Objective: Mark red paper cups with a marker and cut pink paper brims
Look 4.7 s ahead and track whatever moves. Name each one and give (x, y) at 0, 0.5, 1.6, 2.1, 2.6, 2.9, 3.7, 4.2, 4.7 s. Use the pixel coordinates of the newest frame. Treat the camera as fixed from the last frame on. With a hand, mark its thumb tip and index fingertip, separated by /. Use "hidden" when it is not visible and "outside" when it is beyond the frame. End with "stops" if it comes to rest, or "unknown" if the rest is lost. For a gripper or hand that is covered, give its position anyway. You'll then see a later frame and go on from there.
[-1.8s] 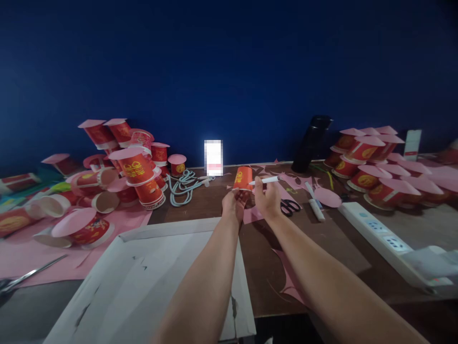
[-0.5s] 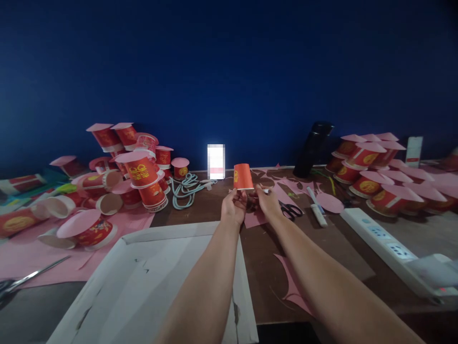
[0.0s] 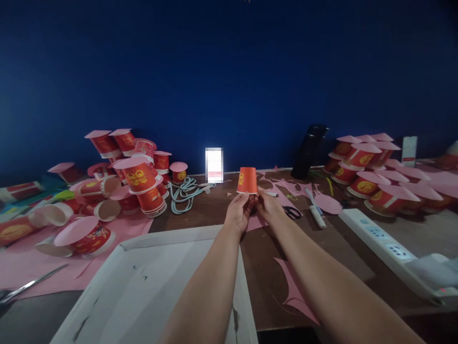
white marker: (269, 194) (262, 190) stops
left hand: (249, 193)/(248, 192) (241, 195)/(239, 195) stops

